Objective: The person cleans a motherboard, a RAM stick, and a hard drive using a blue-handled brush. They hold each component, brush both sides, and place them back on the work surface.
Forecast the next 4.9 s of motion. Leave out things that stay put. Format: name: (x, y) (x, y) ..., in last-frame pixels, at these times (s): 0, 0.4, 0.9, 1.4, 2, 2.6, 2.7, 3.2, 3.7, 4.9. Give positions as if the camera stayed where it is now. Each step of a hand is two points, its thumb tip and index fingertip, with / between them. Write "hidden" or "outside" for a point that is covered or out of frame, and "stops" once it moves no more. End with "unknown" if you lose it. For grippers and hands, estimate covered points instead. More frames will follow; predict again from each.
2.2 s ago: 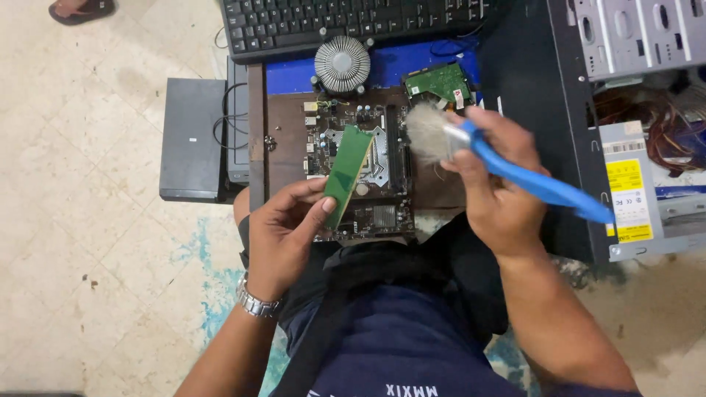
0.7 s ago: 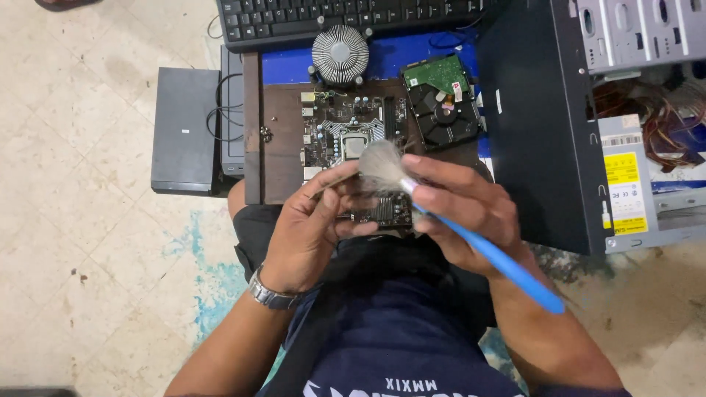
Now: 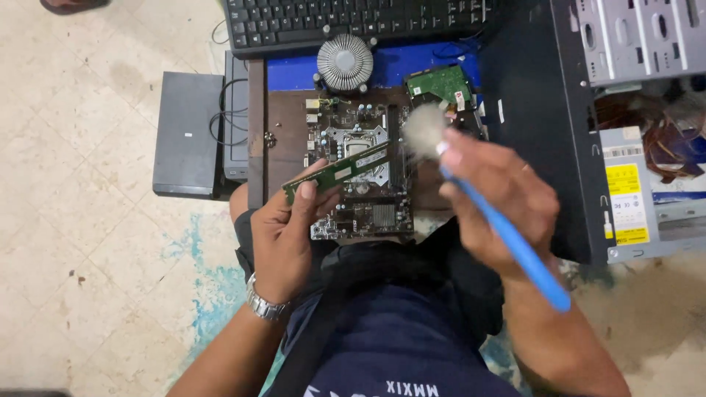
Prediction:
green RAM stick: (338, 171) (333, 170) (326, 163) (344, 96) (323, 75) (380, 107) stops
blue-handled brush: (480, 203) (502, 166) (488, 153) (448, 137) (448, 125) (447, 119) (447, 119) (482, 124) (558, 163) (562, 191)
hard drive with green circuit board: (442, 99) (442, 99) (442, 99) (442, 99) (442, 99) (435, 101) (435, 101) (438, 82) (361, 137) (349, 156)
left hand: (310, 187)/(323, 166) (301, 184)/(316, 166) (293, 155)/(300, 141) (340, 68)/(327, 54) (304, 53)/(288, 41) (315, 76)/(294, 53) (316, 80)/(295, 57) (351, 152)/(344, 112) (316, 144)/(382, 132) (351, 230)/(338, 124)
right hand: (437, 181)/(436, 163) (463, 154)/(465, 126) (473, 150)/(462, 144) (427, 155)/(464, 123) (420, 148)/(463, 119) (423, 143)/(459, 115) (424, 143)/(460, 114) (438, 139)/(475, 115) (512, 155)/(489, 143) (506, 190)/(510, 144)

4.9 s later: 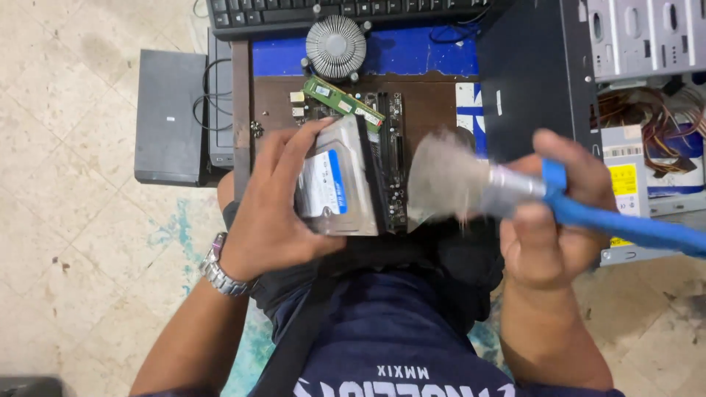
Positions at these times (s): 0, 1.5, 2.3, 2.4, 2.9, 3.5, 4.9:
blue-handled brush: (563, 207) (503, 164) (430, 189) (449, 178) (454, 175) (459, 196) (520, 217)
hard drive with green circuit board: (340, 179) (315, 151) (318, 125) (316, 122) (322, 136) (322, 154) (336, 207)
left hand: (342, 237)/(329, 126) (313, 202)/(351, 142) (314, 145)/(332, 125) (315, 150)/(332, 135) (335, 160)/(346, 143) (331, 177)/(344, 164) (324, 231)/(320, 233)
right hand: (505, 204)/(510, 154) (443, 156)/(435, 125) (386, 160)/(384, 133) (401, 150)/(398, 121) (406, 147)/(404, 124) (397, 174)/(400, 150) (448, 233)/(450, 174)

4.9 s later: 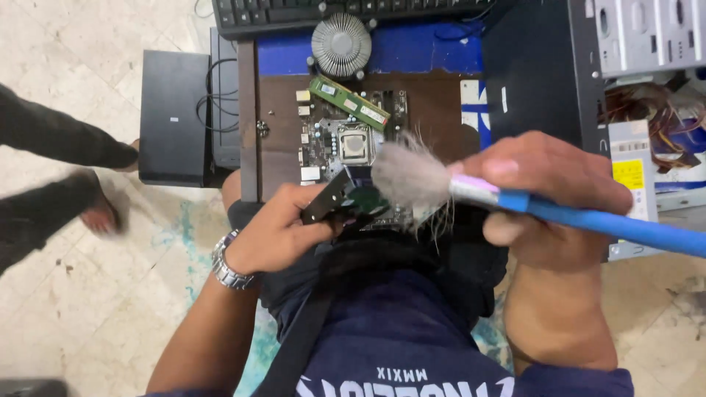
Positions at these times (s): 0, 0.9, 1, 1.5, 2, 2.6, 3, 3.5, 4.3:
blue-handled brush: (541, 207) (515, 204) (518, 185) (520, 208) (496, 206) (475, 192) (550, 193) (542, 203) (473, 201)
hard drive with green circuit board: (347, 201) (338, 195) (344, 188) (341, 185) (343, 178) (345, 179) (331, 215) (341, 228) (329, 140)
left hand: (335, 224)/(332, 227) (327, 220)/(327, 219) (323, 217)/(319, 217) (326, 210)/(324, 212) (333, 207)/(347, 202) (331, 201)/(346, 199) (306, 235)/(333, 239) (308, 251)/(302, 251) (328, 169)/(348, 142)
right hand: (467, 224)/(468, 165) (466, 207)/(469, 153) (443, 188)/(435, 148) (467, 202)/(475, 166) (427, 201)/(426, 152) (426, 182)/(429, 146) (497, 174)/(504, 141) (496, 193)/(502, 157) (429, 184)/(428, 156)

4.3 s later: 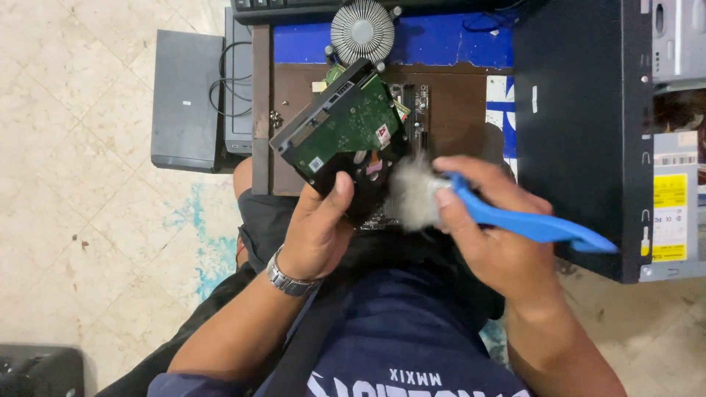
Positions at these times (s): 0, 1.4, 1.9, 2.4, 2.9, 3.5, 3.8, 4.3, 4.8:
blue-handled brush: (496, 217) (463, 216) (457, 216) (456, 227) (472, 226) (467, 212) (451, 227) (453, 233) (522, 217)
hard drive with green circuit board: (344, 143) (371, 145) (375, 154) (376, 161) (371, 157) (356, 149) (359, 158) (366, 163) (335, 156)
left hand: (342, 175)/(364, 146) (314, 142)/(381, 165) (324, 150)/(387, 158) (323, 157)/(385, 176) (316, 150)/(391, 143) (298, 150)/(369, 140) (301, 157)/(367, 147) (307, 160)/(373, 156) (321, 174)/(342, 148)
right hand: (450, 195)/(449, 166) (396, 213)/(383, 178) (407, 208)/(399, 172) (403, 215)/(392, 185) (407, 210)/(400, 190) (405, 210)/(401, 176) (393, 214)/(385, 181) (399, 226)/(387, 205) (458, 199)/(456, 171)

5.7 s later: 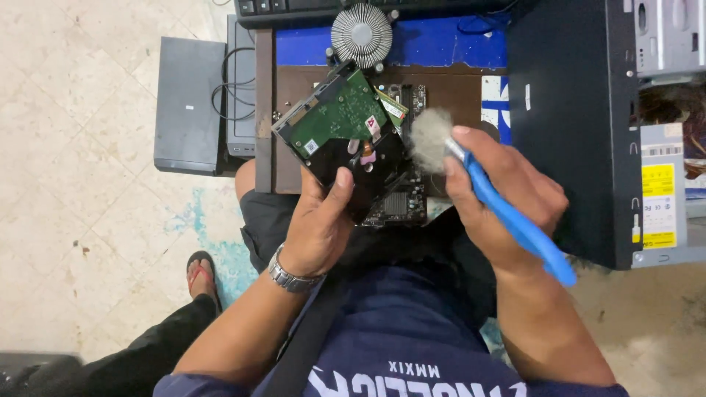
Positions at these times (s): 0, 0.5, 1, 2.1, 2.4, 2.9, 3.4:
blue-handled brush: (489, 196) (470, 206) (455, 208) (457, 231) (521, 166) (616, 120) (505, 193)
hard drive with green circuit board: (343, 141) (340, 141) (340, 144) (343, 141) (361, 154) (357, 165) (325, 162)
left hand: (344, 173)/(326, 126) (340, 171)/(327, 128) (340, 171)/(327, 129) (331, 168)/(330, 131) (346, 175)/(352, 140) (346, 197)/(352, 156) (319, 171)/(340, 180)
right hand: (442, 165)/(445, 144) (427, 175)/(425, 158) (420, 183)/(422, 164) (402, 219)/(397, 193) (458, 149)/(458, 118) (542, 86)/(551, 50) (444, 196)/(435, 160)

